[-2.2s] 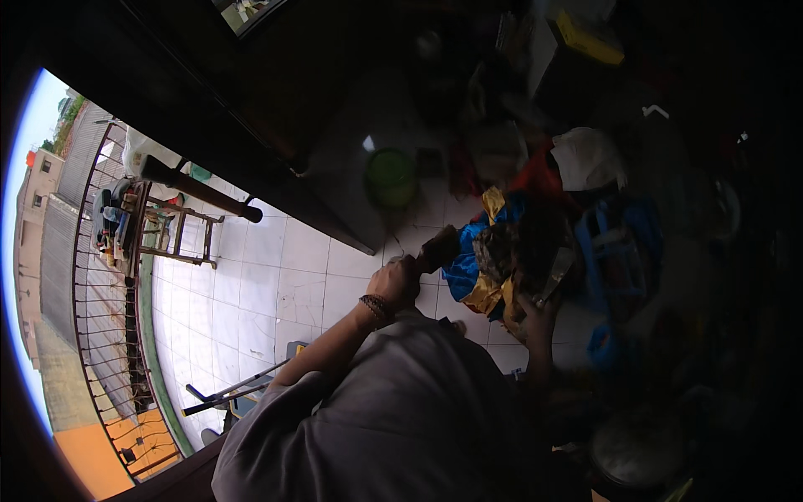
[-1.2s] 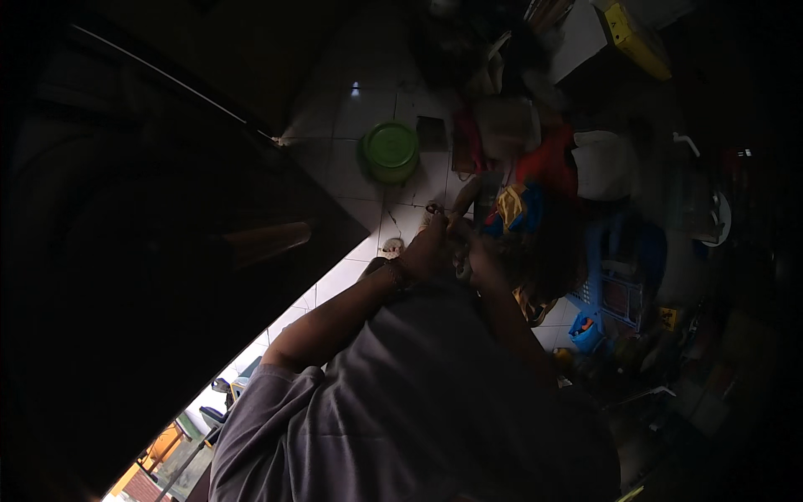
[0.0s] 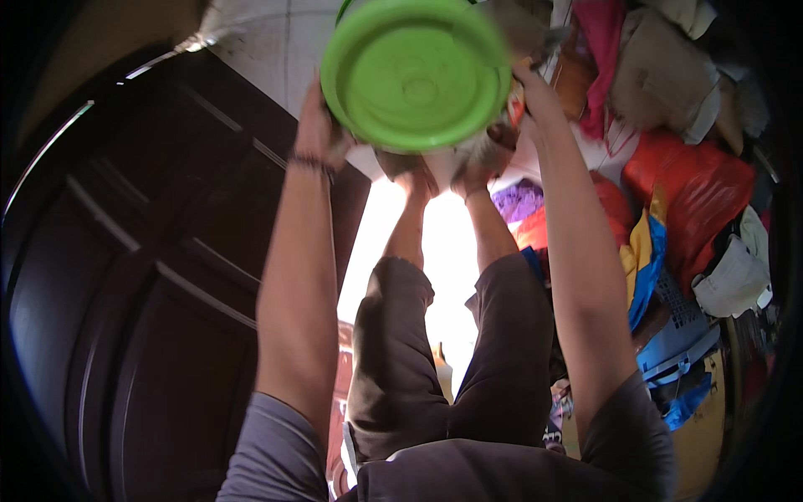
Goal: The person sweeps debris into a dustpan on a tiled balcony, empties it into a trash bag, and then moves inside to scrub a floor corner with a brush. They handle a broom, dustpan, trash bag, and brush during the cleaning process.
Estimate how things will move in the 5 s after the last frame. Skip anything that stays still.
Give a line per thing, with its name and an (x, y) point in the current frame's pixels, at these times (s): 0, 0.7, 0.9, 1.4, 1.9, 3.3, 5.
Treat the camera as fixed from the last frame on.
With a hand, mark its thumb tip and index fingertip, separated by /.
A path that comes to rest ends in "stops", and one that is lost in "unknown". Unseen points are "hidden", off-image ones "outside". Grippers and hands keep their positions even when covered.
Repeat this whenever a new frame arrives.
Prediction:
green plastic bucket: (415, 75) hidden hidden (621, 428) (537, 454) (571, 331) hidden
paintbrush with orange handle: (522, 83) (558, 311) (555, 358) (541, 434) (455, 422) (449, 412) hidden
metal scraper with pale handle: (545, 53) hidden hidden (549, 438) (468, 428) hidden outside

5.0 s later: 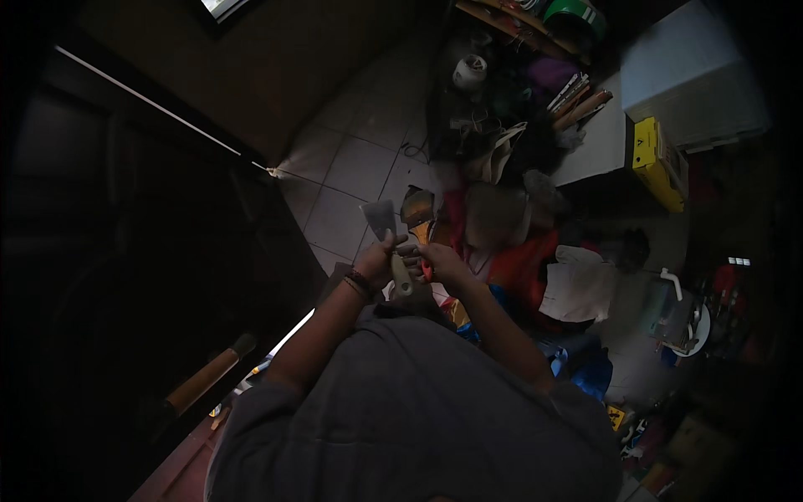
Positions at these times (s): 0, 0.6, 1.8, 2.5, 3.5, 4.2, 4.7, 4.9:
paintbrush with orange handle: (420, 218) (451, 138) (401, 46) (412, 55) (418, 43) (428, 18) (427, 28) (399, 39)
metal scraper with pale handle: (386, 235) (309, 122) (347, 49) (376, 84) (387, 86) stops
left hand: (391, 232)/(409, 238) (324, 156)/(319, 159) (343, 85)/(346, 86) (369, 110)/(366, 110) (391, 100)/(378, 82) (383, 105)/(370, 85) (372, 112)/(372, 87) (372, 110)/(373, 85)
right hand: (419, 248)/(414, 258) (460, 147)/(461, 142) (379, 50)/(387, 56) (411, 52)/(413, 57) (419, 46)/(420, 45) (427, 17)/(429, 19) (425, 29)/(425, 31) (406, 37)/(406, 38)

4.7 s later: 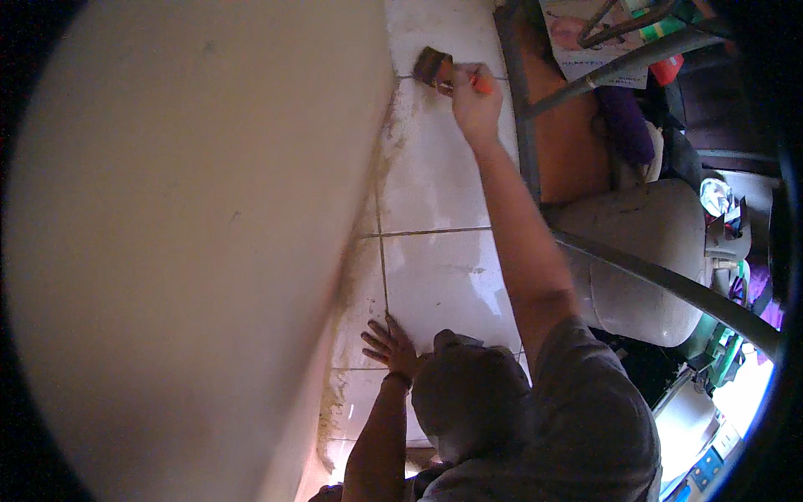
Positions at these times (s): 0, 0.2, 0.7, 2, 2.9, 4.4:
paintbrush with orange handle: (442, 72) (382, 174) (399, 161) (422, 144) (345, 343) (343, 378)
left hand: (409, 343)/(384, 318) (405, 341)/(384, 317) (437, 351)/(385, 312) (431, 370)/(369, 359) (397, 405)/(363, 401) (376, 450)/(359, 453)
right hand: (439, 82)/(439, 84) (399, 154)/(401, 154) (414, 190)/(408, 182) (415, 178)/(409, 170) (370, 354)/(358, 352) (369, 385)/(355, 383)

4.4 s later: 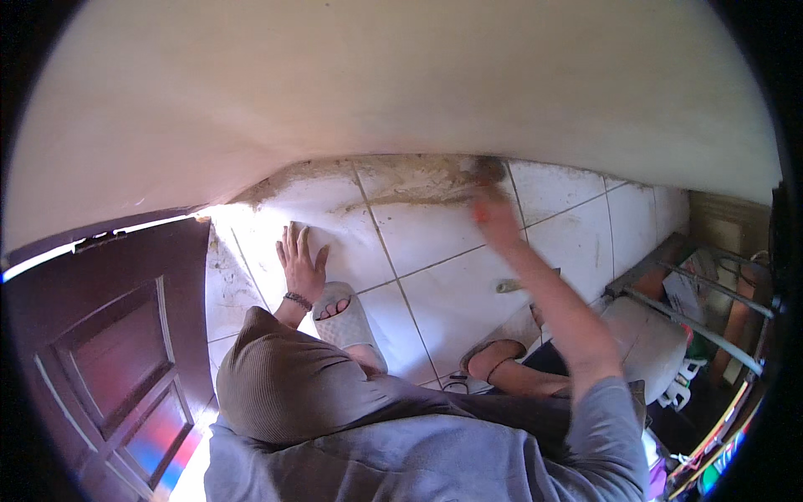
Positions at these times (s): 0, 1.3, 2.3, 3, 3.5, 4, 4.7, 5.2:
paintbrush with orange handle: (486, 179) (419, 176) (290, 184) (248, 207) (229, 224) (210, 224) (225, 237) (220, 250)
left hand: (323, 251)/(303, 229) (286, 236)/(262, 228) (285, 238)/(260, 230) (286, 239)/(267, 234) (287, 237)/(274, 233) (287, 239)/(271, 232) (252, 252)/(243, 251) (252, 249)/(244, 242)
right hand: (484, 211)/(478, 194) (403, 210)/(395, 199) (303, 217)/(292, 216) (269, 226)/(258, 226) (246, 233)/(240, 233) (231, 236)/(223, 237) (241, 235)/(235, 237) (228, 241)/(222, 246)

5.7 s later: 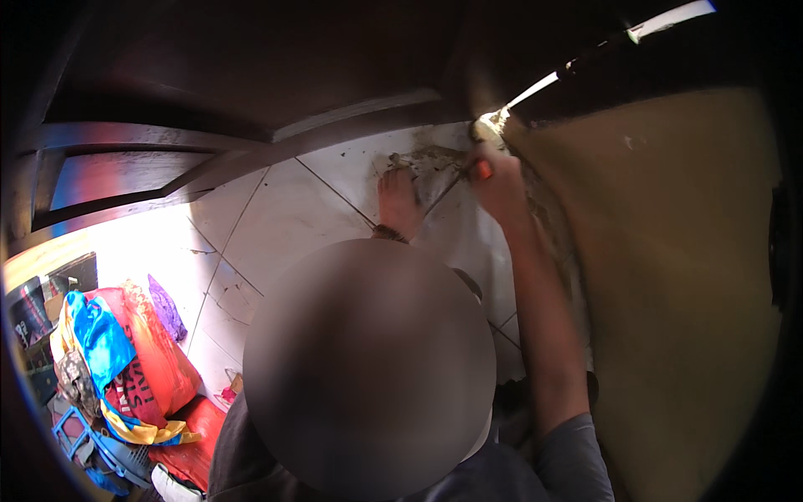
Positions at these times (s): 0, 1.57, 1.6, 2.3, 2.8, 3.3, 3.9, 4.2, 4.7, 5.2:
paintbrush with orange handle: (482, 141) (496, 172) (488, 179) (543, 238) (569, 401) (573, 396) (570, 319) (566, 284) (551, 195) (517, 253)
left hand: (412, 179)/(412, 173) (337, 159)/(332, 153) (337, 158)/(331, 154) (465, 257)/(465, 268) (475, 337)/(474, 346) (487, 333)/(489, 339) (480, 322)/(479, 328) (486, 316)/(488, 318) (479, 312)/(480, 316) (474, 314)/(480, 318)
right hand: (476, 169)/(470, 161) (481, 200)/(476, 195) (477, 208)/(474, 205) (533, 266)/(534, 260) (565, 402)/(569, 399) (565, 392)/(569, 388) (555, 337)/(559, 328) (548, 302)/(551, 298) (524, 220)/(526, 215) (514, 281)/(517, 277)

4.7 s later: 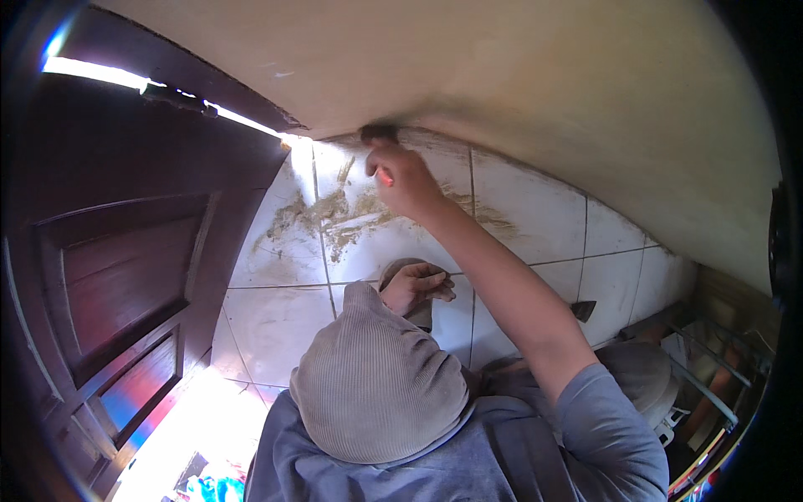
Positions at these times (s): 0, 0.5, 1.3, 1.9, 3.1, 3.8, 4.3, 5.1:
paintbrush with orange handle: (379, 142) (398, 214) (484, 237) (568, 247) (682, 384) (671, 434) outside hidden
left hand: (438, 276)/(447, 276) (435, 282)/(447, 278) (428, 287)/(434, 287) (454, 211)/(444, 221) (543, 284)/(537, 261) (672, 413)/(657, 416) unknown
right hand: (380, 183)/(375, 179) (420, 236)/(417, 231) (492, 272)/(498, 248) (542, 273)/(546, 266) (703, 372)/(692, 369) (679, 460)/(648, 453) outside outside

